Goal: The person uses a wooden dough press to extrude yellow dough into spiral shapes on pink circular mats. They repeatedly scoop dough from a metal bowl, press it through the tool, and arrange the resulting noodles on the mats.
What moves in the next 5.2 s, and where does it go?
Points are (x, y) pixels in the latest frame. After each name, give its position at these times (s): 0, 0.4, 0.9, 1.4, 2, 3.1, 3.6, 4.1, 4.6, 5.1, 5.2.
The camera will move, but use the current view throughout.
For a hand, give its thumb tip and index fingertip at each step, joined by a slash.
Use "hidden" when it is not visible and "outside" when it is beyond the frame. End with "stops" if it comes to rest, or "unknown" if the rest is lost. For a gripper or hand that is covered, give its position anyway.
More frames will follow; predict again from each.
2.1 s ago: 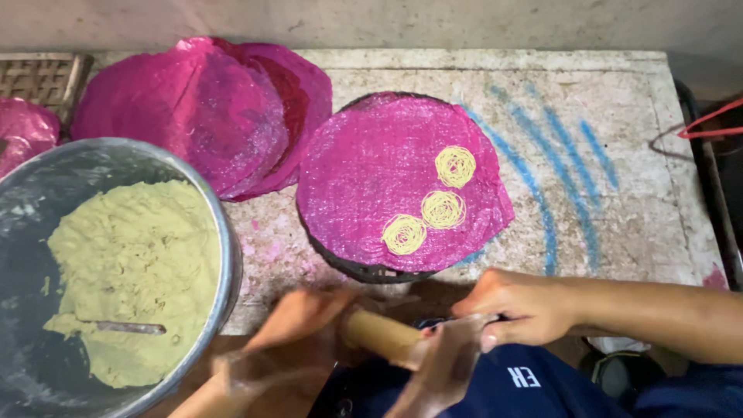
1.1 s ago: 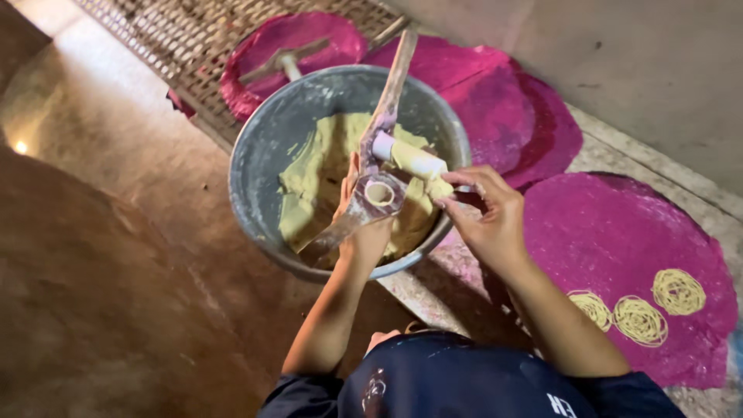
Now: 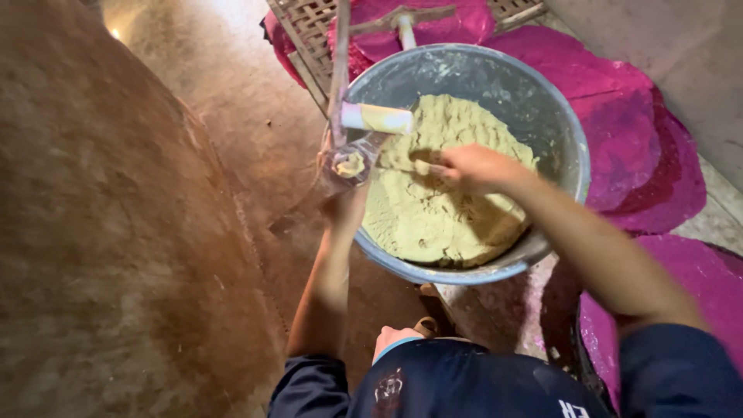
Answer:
wooden dough press plunger: (341, 114) (452, 145) (437, 117) (437, 97) (475, 170) (675, 240) outside outside outside (719, 297) (712, 301)
wooden dough press barrel with nozzle: (348, 166) (432, 187) (414, 176) (428, 161) (438, 207) (533, 262) (630, 391) outside (695, 329) (678, 306) (672, 309)
thin dough spatula: (427, 170) (487, 185) (473, 165) (481, 206) (502, 212) (424, 165) stops
left hand: (369, 160)/(340, 133) (443, 190)/(437, 151) (436, 173)/(422, 141) (435, 169)/(426, 127) (458, 216)/(455, 169) (533, 299)/(556, 269) outside/(657, 411) outside (664, 218)/(686, 222) (644, 198)/(667, 206) (642, 199)/(664, 206)
right hand: (435, 168)/(434, 181) (509, 198)/(498, 191) (532, 205)/(517, 176) (495, 218)/(489, 188) (515, 226)/(506, 211) (740, 234)/(655, 169) outside outside outside/(713, 396) outside/(700, 360) outside/(695, 372)

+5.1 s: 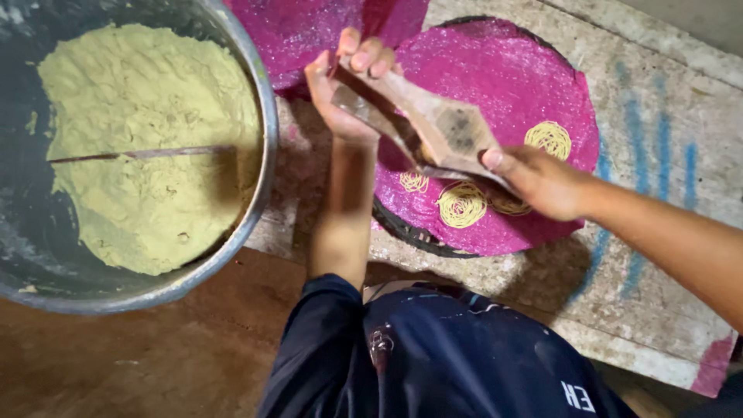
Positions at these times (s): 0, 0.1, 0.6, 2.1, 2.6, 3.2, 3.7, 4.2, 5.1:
wooden dough press plunger: (455, 129) (451, 138) (464, 131) (585, 125) (476, 145) (432, 128) (437, 131) (459, 109) (470, 108)
wooden dough press barrel with nozzle: (430, 163) (425, 171) (441, 170) (528, 135) (448, 176) (416, 161) (421, 165) (433, 138) (447, 139)
dark round woven tray: (481, 139) (481, 139) (481, 139) (470, 152) (478, 153) stops
left hand: (326, 66)/(348, 64) (324, 71)/(344, 68) (332, 62)/(358, 58) (380, 190)/(376, 170) (324, 78)/(377, 73) (299, 71)/(336, 81) (302, 70)/(340, 81) (383, 69)/(409, 71) (339, 32)/(394, 20)
right hand: (492, 154)/(486, 179) (492, 159)/(486, 194) (504, 151)/(500, 200) (623, 169)/(545, 181) (509, 158)/(493, 197) (471, 145)/(471, 165) (475, 145)/(473, 172) (490, 129)/(492, 146) (513, 117)/(504, 159)

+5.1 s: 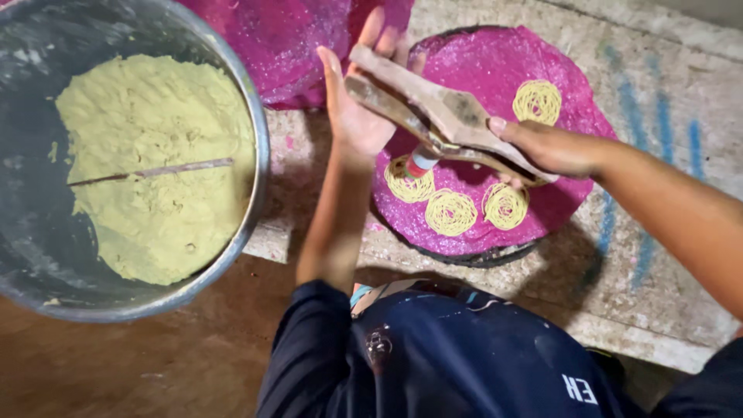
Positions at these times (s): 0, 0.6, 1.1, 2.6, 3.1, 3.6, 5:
wooden dough press plunger: (459, 113) (439, 87) (437, 69) (443, 155) outside (299, 266) outside
wooden dough press barrel with nozzle: (439, 144) (422, 116) (417, 99) (389, 199) outside (162, 342) (29, 314)
thin dough spatula: (151, 173) (151, 173) (151, 173) (151, 173) (151, 173) (151, 173) (203, 141)
left hand: (321, 51)/(372, 36) (304, 45)/(343, 59) (303, 25)/(343, 37) (470, 165)/(472, 129) outside/(389, 404) (248, 360)/(249, 340) (67, 321)/(46, 288)
right hand: (501, 118)/(498, 160) (468, 94)/(481, 119) (474, 76)/(488, 111) (531, 200)/(542, 147) outside (277, 274)/(267, 267) (166, 196)/(125, 194)

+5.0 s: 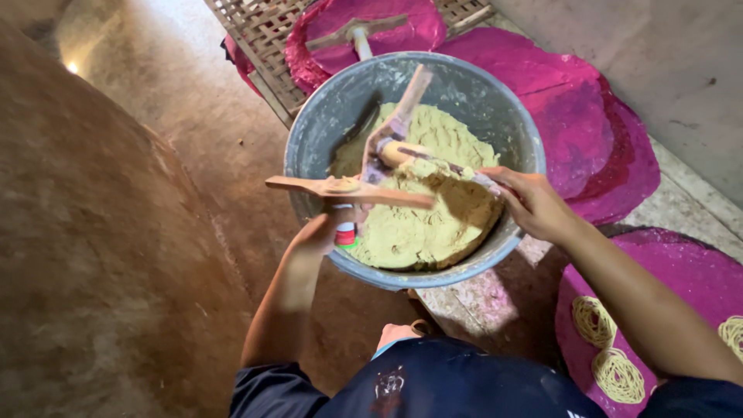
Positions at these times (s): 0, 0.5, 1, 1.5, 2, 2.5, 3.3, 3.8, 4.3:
wooden dough press plunger: (383, 146) (290, 124) (293, 126) (434, 156) (429, 155) (453, 164) (451, 156) (397, 97) (376, 86)
wooden dough press barrel with nozzle: (345, 195) (299, 186) (302, 185) (398, 212) (397, 206) (407, 217) (407, 206) (378, 169) (370, 151)
thin dough spatula: (470, 174) (383, 166) (406, 232) (505, 190) (499, 206) (475, 211) (471, 209) (442, 220) (445, 212)
left hand: (359, 215)/(363, 188) (320, 191)/(289, 163) (322, 176)/(298, 154) (420, 218)/(411, 169) (424, 210)/(416, 172) (429, 215)/(423, 180) (428, 211)/(423, 165) (397, 159)/(378, 134) (389, 149)/(338, 107)
right hand: (498, 189)/(478, 171) (388, 184)/(386, 177) (424, 239)/(401, 229) (525, 201)/(507, 192) (565, 224)/(545, 212) (526, 228)/(512, 218) (468, 218)/(462, 204) (456, 234)/(445, 198) (464, 229)/(452, 203)

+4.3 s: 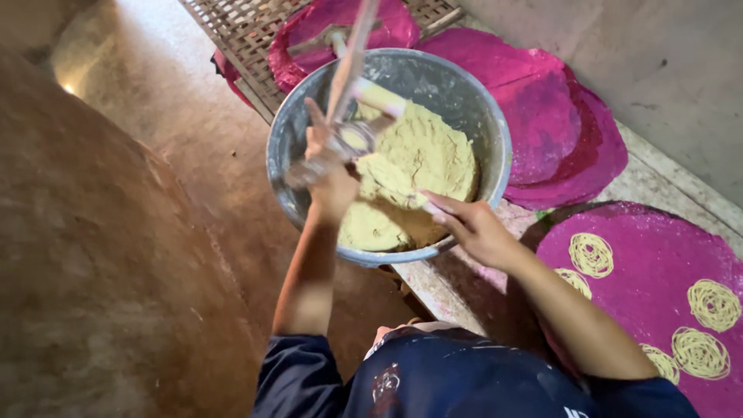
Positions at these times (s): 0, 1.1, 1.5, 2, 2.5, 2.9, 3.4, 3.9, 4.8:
wooden dough press plunger: (348, 81) (732, 325) (730, 351) (698, 305) (701, 299) (715, 291) outside (735, 298) (715, 280)
wooden dough press barrel with nozzle: (346, 144) (630, 285) (700, 336) (658, 306) (661, 302) (674, 296) (702, 298) (688, 299) (676, 285)
thin dough spatula: (427, 204) (401, 190) stops
left hand: (364, 141)/(313, 103) (677, 368)/(693, 351) (669, 231)/outside (618, 212)/(630, 218) (623, 203)/(633, 210) (641, 195)/(652, 201) (666, 192)/(694, 209) (616, 289)/(629, 271) (640, 184)/(658, 203)
right hand: (441, 215)/(428, 190) (732, 369)/outside outside/(704, 406) (736, 345)/(686, 376) (741, 333)/(700, 374) outside/(716, 370) outside outside/(733, 359) outside/(722, 343)

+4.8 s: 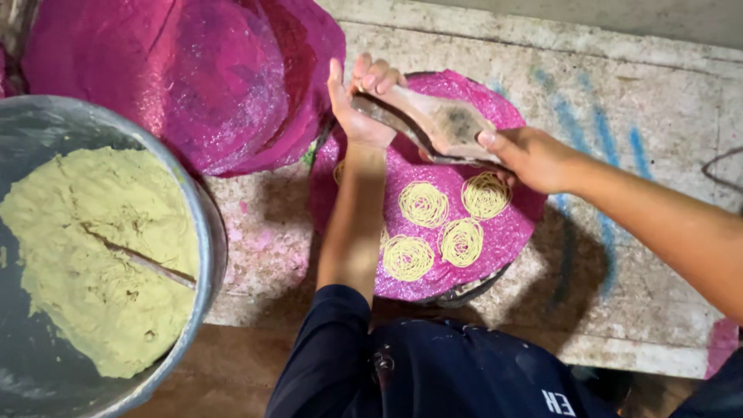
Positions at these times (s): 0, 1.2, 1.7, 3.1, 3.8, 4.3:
wooden dough press plunger: (453, 123) (459, 82) (466, 74) (441, 187) (380, 184) (380, 184)
wooden dough press barrel with nozzle: (430, 151) (436, 112) (444, 99) (419, 218) (365, 211) (364, 212)
left hand: (333, 67)/(360, 80) (327, 32)/(362, 31) (398, 120)/(408, 91) (324, 175)/(336, 147) (269, 146)/(286, 156) (266, 136)/(284, 150)
right hand: (489, 134)/(494, 164) (494, 95)/(503, 122) (497, 94)/(498, 116) (489, 208)/(480, 246) (415, 197)/(430, 210) (420, 194)/(430, 209)

